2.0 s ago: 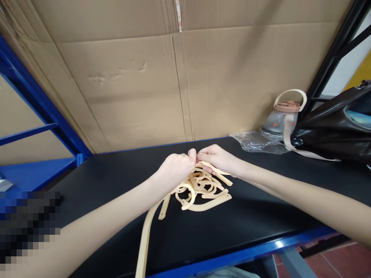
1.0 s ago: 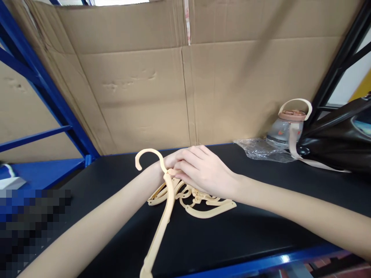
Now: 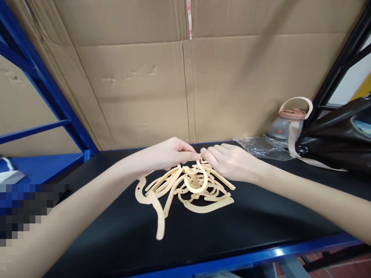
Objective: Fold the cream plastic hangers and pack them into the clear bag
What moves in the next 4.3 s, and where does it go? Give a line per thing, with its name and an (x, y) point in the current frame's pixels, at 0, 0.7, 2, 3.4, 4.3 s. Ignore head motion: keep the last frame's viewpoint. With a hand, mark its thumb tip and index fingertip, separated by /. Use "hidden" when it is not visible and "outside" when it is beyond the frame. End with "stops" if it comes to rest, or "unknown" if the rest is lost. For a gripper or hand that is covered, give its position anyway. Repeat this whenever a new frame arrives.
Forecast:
cream folding plastic hanger: (183, 165) (151, 164) (177, 187) (176, 151) (191, 165)
left hand: (203, 157)/(199, 168) (181, 131)/(175, 137) (193, 168)/(194, 174) (160, 137)/(149, 130) (181, 168)/(188, 170)
right hand: (208, 158)/(207, 156) (214, 152)/(213, 153) (200, 169)/(213, 180) (185, 179)/(186, 181) (199, 163)/(207, 174)

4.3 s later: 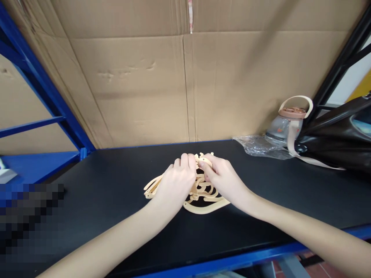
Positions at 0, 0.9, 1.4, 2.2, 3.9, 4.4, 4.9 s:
pile of cream plastic hanger parts: (196, 189) (196, 189) (194, 184) (190, 154) stops
right hand: (200, 162)/(208, 173) (200, 161)/(200, 159) (205, 177)/(202, 161) (200, 170)/(196, 148) (201, 184)/(197, 172) (196, 186)/(194, 173) outside

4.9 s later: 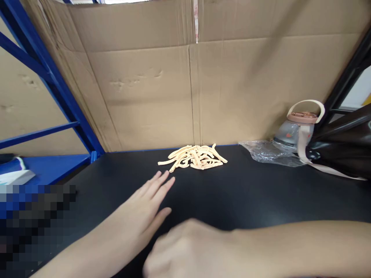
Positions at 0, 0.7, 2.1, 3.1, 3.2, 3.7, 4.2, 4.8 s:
cream plastic hanger hook: hidden hidden hidden hidden hidden (211, 148) (209, 146) (204, 139)
left hand: (173, 223)/(177, 190) (203, 197)/(200, 177) (199, 193)/(201, 177) (197, 194)/(200, 180) (197, 194)/(199, 181) (196, 191)/(197, 185) (195, 191)/(199, 177) (196, 192)/(198, 178)
right hand: outside (213, 197)/(208, 175) (215, 207)/(208, 177) (217, 213)/(207, 179) (217, 211)/(206, 180) (215, 183)/(211, 177) (204, 145)/(211, 147) (204, 139)/(206, 137)

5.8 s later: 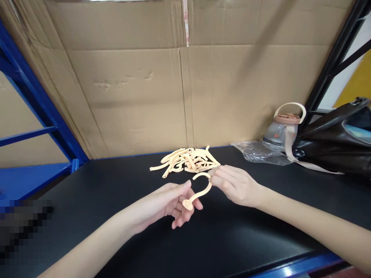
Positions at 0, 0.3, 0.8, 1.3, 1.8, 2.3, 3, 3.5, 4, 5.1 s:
cream plastic hanger hook: (202, 188) (202, 186) (192, 167) (204, 178) (210, 168) (209, 174) (209, 174) (208, 173) (202, 180) (200, 209)
cream plastic hanger arm: (160, 167) (160, 167) (160, 167) (160, 167) (160, 167) (163, 159) (171, 167) (169, 187) (170, 192) (170, 193)
left hand: (194, 181)/(199, 211) (196, 193)/(189, 214) (195, 180)/(185, 198) (197, 191)/(191, 209) (153, 170)/(153, 167) (155, 158)/(154, 159) (181, 172)/(173, 171) (188, 187)/(185, 186) (190, 191)/(187, 192) (192, 192)/(187, 196)
right hand: (217, 181)/(209, 184) (214, 177)/(209, 180) (208, 175)/(211, 180) (199, 187)/(198, 190) (205, 175)/(205, 169) (205, 179)/(204, 174) (206, 168)/(206, 176) (206, 176)/(201, 178) (204, 186)/(196, 184) (210, 199)/(197, 194)

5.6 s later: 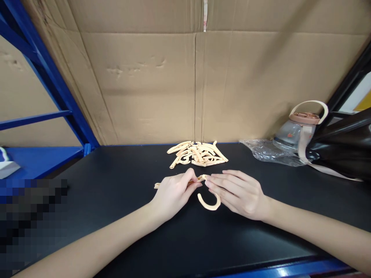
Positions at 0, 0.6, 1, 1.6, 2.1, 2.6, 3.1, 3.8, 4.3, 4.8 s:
cream plastic hanger hook: (210, 200) (212, 198) (213, 185) (215, 173) (204, 165) (200, 159) (186, 137) (197, 150) (205, 162) (190, 158)
cream plastic hanger arm: (177, 183) (176, 184) (177, 184) (176, 185) (170, 176) (170, 177) (169, 167) (189, 184) (192, 198) (178, 190)
cream plastic hanger arm: (220, 154) (220, 154) (220, 154) (220, 154) (220, 154) (222, 154) (247, 118) (238, 175) (246, 210) (220, 174)
left hand: (199, 182)/(195, 186) (196, 182)/(194, 189) (196, 183)/(194, 189) (202, 184)/(199, 188) (192, 173)/(193, 179) (190, 170)/(195, 172) (188, 157)/(189, 154) (202, 166)/(201, 169) (210, 177)/(212, 178) (193, 162)/(192, 167)
right hand: (217, 191)/(206, 187) (218, 193)/(204, 189) (214, 187)/(203, 185) (211, 183)/(204, 181) (228, 154)/(226, 156) (225, 158)/(230, 162) (255, 127)/(259, 131) (227, 159)/(223, 164) (249, 260)/(231, 239) (221, 178)/(222, 178)

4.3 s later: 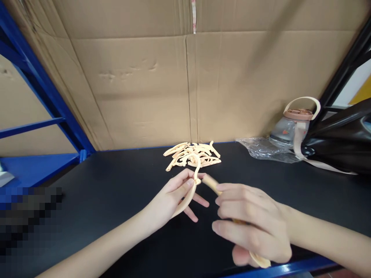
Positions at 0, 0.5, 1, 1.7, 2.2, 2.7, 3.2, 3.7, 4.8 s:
cream plastic hanger hook: (197, 164) (183, 161) (190, 162) (185, 165) (186, 165) (188, 168) (186, 168) (202, 165) (217, 174)
cream plastic hanger arm: (184, 202) (172, 193) (182, 188) (174, 192) (171, 198) (172, 201) (162, 193) (168, 189) (178, 188)
cream plastic hanger arm: (232, 212) (211, 176) (215, 178) (212, 181) (212, 182) (213, 187) (212, 190) (217, 192) (251, 188)
left hand: (202, 179)/(205, 180) (185, 165)/(185, 169) (193, 173)/(192, 180) (191, 173)/(193, 190) (192, 179)/(195, 191) (194, 187)/(194, 209) (194, 189)/(193, 204) (197, 182)/(198, 180) (197, 185)/(192, 180)
right hand: (236, 263)/(220, 242) (214, 179)/(215, 179) (209, 184)/(203, 175) (212, 184)/(204, 183) (211, 185)/(207, 187) (210, 192)/(209, 193) (209, 195)/(205, 192) (207, 188)/(206, 194) (207, 191)/(200, 187)

